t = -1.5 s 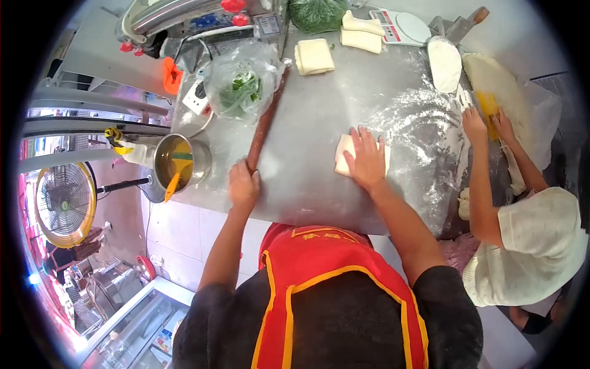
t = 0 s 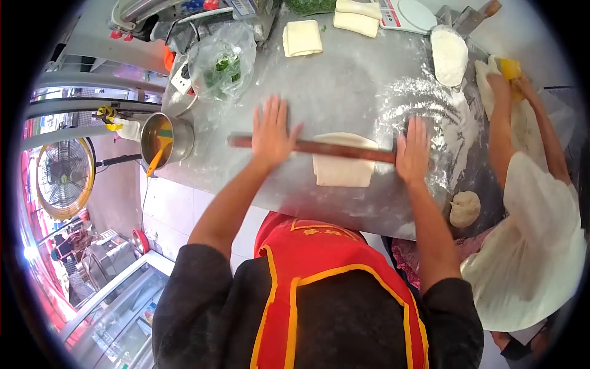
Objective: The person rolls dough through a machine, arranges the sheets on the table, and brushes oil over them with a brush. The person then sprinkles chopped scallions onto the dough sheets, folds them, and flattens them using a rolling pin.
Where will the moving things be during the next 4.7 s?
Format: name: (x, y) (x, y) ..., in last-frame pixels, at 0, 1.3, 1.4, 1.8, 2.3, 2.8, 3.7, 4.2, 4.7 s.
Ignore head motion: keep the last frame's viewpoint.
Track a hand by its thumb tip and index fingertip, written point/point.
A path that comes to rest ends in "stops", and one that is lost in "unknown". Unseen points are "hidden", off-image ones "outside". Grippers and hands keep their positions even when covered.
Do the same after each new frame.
long wooden rolling pin: (328, 149) (326, 195) (319, 198) (318, 168) (329, 126) (321, 162) (318, 162) (314, 195) (320, 152)
rectangular dough sheet: (344, 161) (329, 171) (316, 167) (335, 158) stops
left hand: (297, 125)/(283, 100) (287, 206)/(287, 196) (283, 207)/(284, 196) (278, 174)/(279, 160) (293, 97)/(284, 77) (278, 150)/(269, 129) (277, 150)/(265, 128) (272, 191)/(261, 169) (278, 154)/(268, 132)
right hand: (402, 136)/(414, 119) (321, 166)/(324, 157) (303, 157)/(306, 148) (381, 175)/(389, 167) (384, 105)/(397, 88) (384, 158)/(393, 142) (374, 159)/(384, 138) (370, 198)/(383, 179) (377, 167)/(389, 150)

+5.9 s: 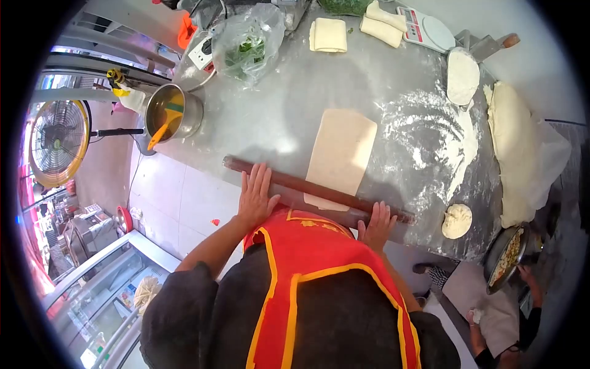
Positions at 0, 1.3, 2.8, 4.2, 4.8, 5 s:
long wooden rolling pin: (320, 191) (335, 141) (304, 184) (336, 149) (316, 183) (280, 161)
rectangular dough sheet: (340, 158) (340, 158) (333, 143) (340, 143) stops
left hand: (279, 193)/(268, 165) (298, 111)/(291, 90) (267, 190)/(268, 175) (281, 133)/(284, 115) (277, 245)/(269, 242) (251, 225)/(241, 226)
right hand: (364, 218)/(378, 201) (402, 136)/(413, 120) (384, 154)/(392, 146) (389, 196)/(394, 183) (335, 149)/(330, 126) (278, 105)/(271, 84)

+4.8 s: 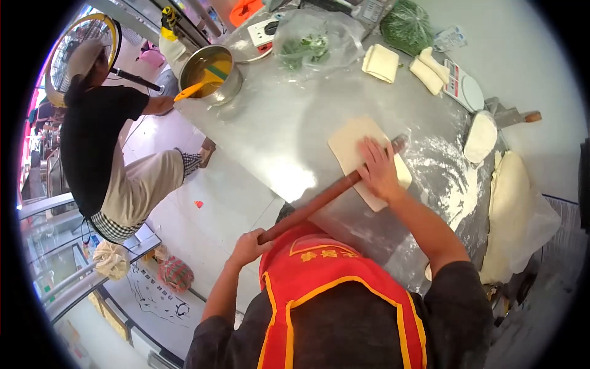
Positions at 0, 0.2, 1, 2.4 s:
long wooden rolling pin: (330, 194) (306, 161) (337, 192) (439, 188)
left hand: (271, 243)/(263, 238) (252, 215)/(240, 214) (276, 242)/(265, 235) (365, 138)/(359, 127)
right hand: (359, 168)/(362, 145) (323, 108)/(323, 86) (355, 147)/(357, 128) (398, 198)/(400, 200)

